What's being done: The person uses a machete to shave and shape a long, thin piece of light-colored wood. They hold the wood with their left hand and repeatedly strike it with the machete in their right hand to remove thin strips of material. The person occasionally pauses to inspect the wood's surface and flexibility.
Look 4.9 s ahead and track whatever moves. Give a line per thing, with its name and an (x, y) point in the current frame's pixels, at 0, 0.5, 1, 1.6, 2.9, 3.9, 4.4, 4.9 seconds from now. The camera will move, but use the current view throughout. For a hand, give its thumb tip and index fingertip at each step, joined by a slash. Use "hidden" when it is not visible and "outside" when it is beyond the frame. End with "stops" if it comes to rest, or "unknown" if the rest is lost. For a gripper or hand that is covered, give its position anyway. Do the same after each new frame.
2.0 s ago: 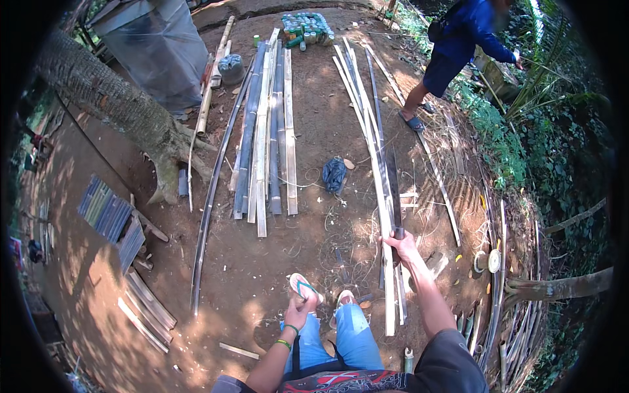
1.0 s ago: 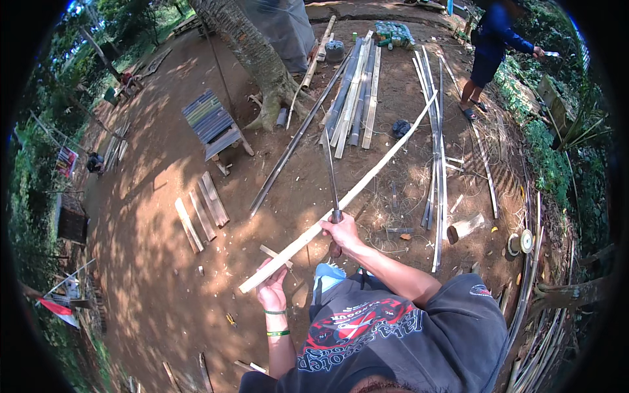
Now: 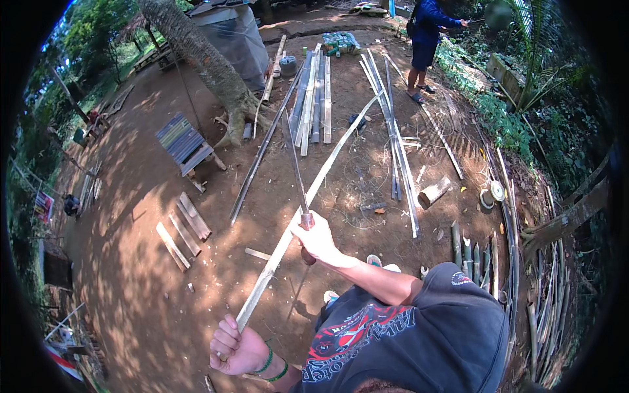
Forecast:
machete with wooden handle: (298, 179) (312, 178) (274, 186) (294, 175) (319, 158) (277, 285) (273, 316) (268, 311)
long pale bamboo strip: (313, 192) (302, 179) (308, 166) (323, 154) (328, 194) (335, 224) (335, 228) (341, 224)
left hand: (210, 354)/(231, 356) (251, 265)/(274, 273) (264, 238)/(286, 248) (281, 239)/(300, 249) (281, 245)/(303, 258) (314, 268)/(324, 277) (318, 265)/(330, 262) (326, 260)/(338, 255)
right hand: (292, 227)/(299, 224) (333, 223)/(339, 215) (331, 242)/(335, 241) (333, 212)/(341, 218) (323, 198)/(329, 197) (336, 312)/(350, 305) (343, 328)/(356, 310) (343, 325)/(364, 311)

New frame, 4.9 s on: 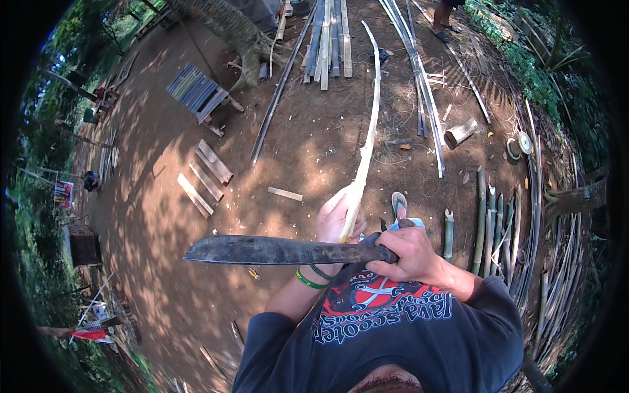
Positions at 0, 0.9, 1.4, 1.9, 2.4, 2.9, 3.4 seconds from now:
machete with wooden handle: (287, 252) (344, 157) (361, 123) (342, 132) (352, 130) (366, 102) (342, 108)
long pale bamboo strip: (367, 152) (369, 139) (374, 133) (365, 122) (365, 115) (361, 133) (364, 141)
left hand: (350, 192)/(363, 187) (343, 197)/(355, 192) (345, 204)/(358, 199) (334, 198)/(347, 192) (329, 202)/(341, 191) (335, 207)/(349, 199) (342, 202)/(356, 202)
right hand: (368, 267)/(391, 252) (387, 189)/(405, 190) (386, 165)/(396, 172) (378, 167)/(388, 174) (390, 157)/(401, 166) (361, 130)/(364, 141) (375, 150)/(383, 165)

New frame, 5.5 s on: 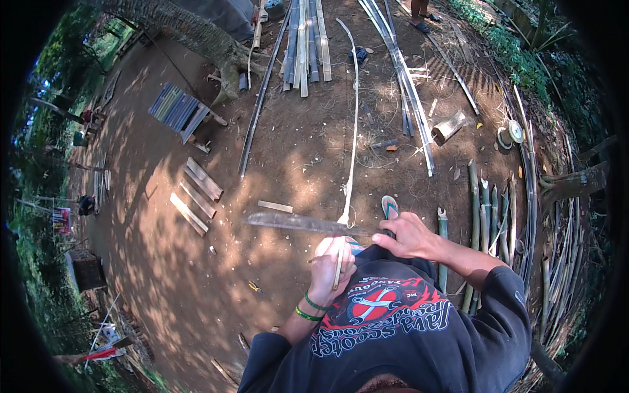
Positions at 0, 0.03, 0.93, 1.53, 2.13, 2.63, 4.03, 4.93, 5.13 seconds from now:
machete with wooden handle: (314, 226) (325, 203) (329, 158) (362, 99) (325, 108) (287, 127) (257, 152) (282, 125) (358, 97)
long pale bamboo strip: (352, 167) (352, 166) (343, 146) (335, 125) (322, 157) (275, 197) (296, 195) (311, 130) (309, 127)
left hand: (337, 239)/(346, 241) (338, 239)/(348, 240) (317, 245)/(328, 243) (303, 254)/(316, 232) (254, 252)/(279, 232) (234, 372)/(200, 307) (224, 366)/(261, 326) (188, 333)/(235, 308) (180, 336)/(227, 311)
right hand: (374, 245)/(386, 240) (375, 232)/(388, 229) (374, 175)/(384, 181) (383, 119)/(390, 135) (323, 141)/(328, 144) (290, 165)/(294, 172) (325, 207)/(338, 214) (344, 150)/(358, 163) (367, 118)/(379, 137)

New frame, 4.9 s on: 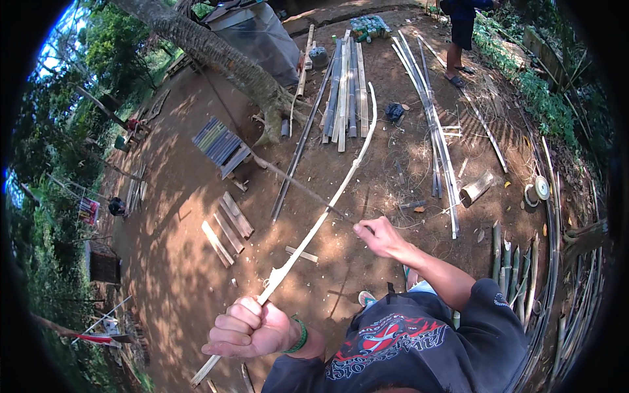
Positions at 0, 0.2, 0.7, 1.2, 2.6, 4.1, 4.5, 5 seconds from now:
machete with wooden handle: (309, 193) (383, 167) (313, 155) (307, 145) (205, 282) (309, 219) (332, 181) (341, 167)
long pale bamboo strip: (324, 216) (323, 214) (271, 231) (267, 244) (245, 282) (272, 245) (282, 243) (268, 209)
left hand: (201, 350)/(241, 341) (194, 351)/(235, 342) (193, 361)/(216, 338) (235, 367)/(211, 351) (243, 331)/(225, 330) (259, 338)/(243, 332) (250, 344)/(230, 329) (214, 342)/(199, 325)
right hand: (361, 222)/(374, 233) (389, 189)/(399, 207) (306, 185)/(309, 196) (295, 178)/(303, 186) (280, 306)/(301, 307) (336, 248)/(351, 259) (359, 213)/(373, 228) (362, 194)/(377, 210)

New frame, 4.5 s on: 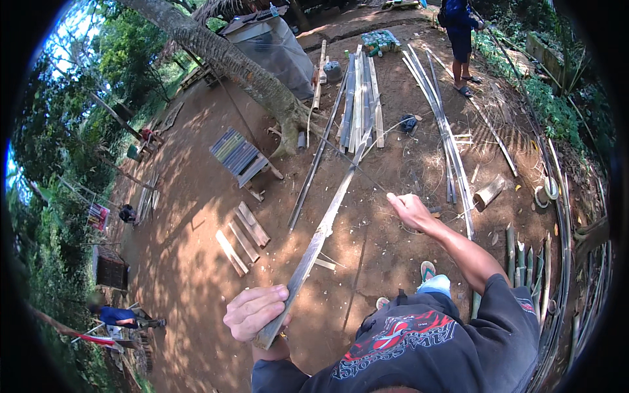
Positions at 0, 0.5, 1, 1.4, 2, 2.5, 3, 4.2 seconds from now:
machete with wooden handle: (362, 174) (367, 163) (391, 147) (379, 161) (271, 250) (280, 224) (332, 193) (314, 198)
long pale bamboo strip: (334, 206) (318, 179) (352, 170) (334, 163) (284, 217) (284, 230) (306, 212) (342, 214)
left hand: (299, 314)/(276, 300) (262, 310)/(243, 296) (299, 330)/(276, 315) (263, 309)/(247, 284) (234, 286)/(229, 279) (255, 282)/(253, 276) (253, 277)/(264, 272) (308, 292)/(325, 293)
right hand: (387, 202)/(400, 217) (388, 186)/(402, 202) (413, 163)/(424, 182) (411, 192)/(415, 214) (336, 278)/(349, 279) (322, 258)/(336, 265) (364, 231)/(374, 253) (369, 239)/(382, 263)

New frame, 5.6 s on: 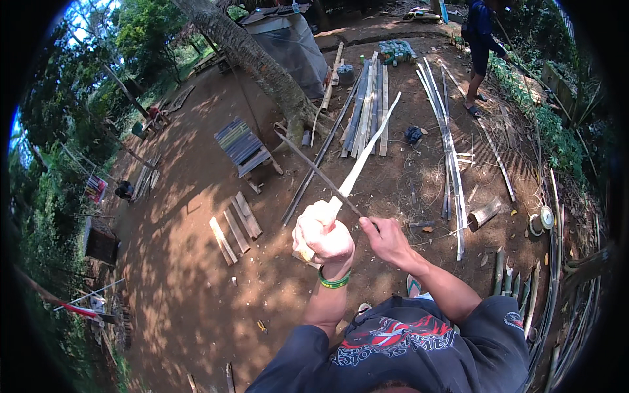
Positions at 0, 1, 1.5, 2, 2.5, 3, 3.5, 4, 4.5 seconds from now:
machete with wooden handle: (324, 179) (364, 173) (342, 164) (342, 173) (319, 213) (388, 171) (392, 175) (398, 174) (390, 184)
long pale bamboo strip: (349, 183) (356, 176) (358, 177) (357, 188) (357, 182) (374, 177) (392, 171) (388, 173) (378, 183)
left hand: (302, 223)/(317, 233) (280, 222)/(301, 237) (283, 222)/(301, 235) (297, 245)/(315, 257) (272, 264)/(298, 274) (258, 285)/(289, 294) (267, 271)/(297, 283) (256, 276)/(289, 285) (208, 333)/(243, 347)
right hand: (361, 224)/(374, 240) (384, 205)/(386, 234) (378, 216)/(385, 240) (374, 214)/(384, 228) (376, 225)/(385, 234) (396, 206)/(405, 216) (410, 195)/(420, 207) (417, 196)/(423, 208) (413, 200)/(421, 210)

